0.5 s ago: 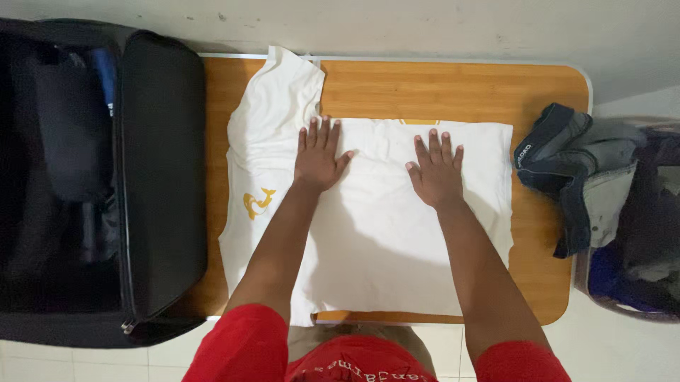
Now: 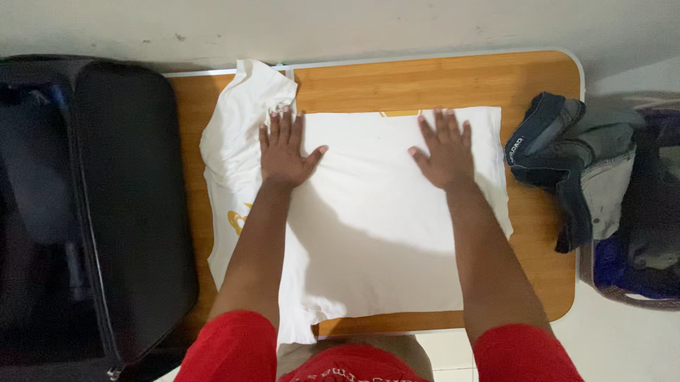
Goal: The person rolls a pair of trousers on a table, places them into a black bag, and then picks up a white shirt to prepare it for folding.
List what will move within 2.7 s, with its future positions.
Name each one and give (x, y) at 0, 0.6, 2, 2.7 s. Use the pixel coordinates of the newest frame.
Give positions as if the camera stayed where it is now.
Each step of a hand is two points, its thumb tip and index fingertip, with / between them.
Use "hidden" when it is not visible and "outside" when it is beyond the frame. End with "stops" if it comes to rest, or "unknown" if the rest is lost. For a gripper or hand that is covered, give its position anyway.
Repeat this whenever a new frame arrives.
white shirt with yellow print: (359, 210) (351, 190) (361, 223) (384, 233)
left hand: (325, 148)/(298, 112) (318, 125)/(290, 90) (333, 306)/(296, 277) (324, 332)/(271, 298)
right hand: (412, 150)/(424, 117) (432, 112)/(450, 81) (449, 300)/(470, 269) (467, 303)/(501, 278)

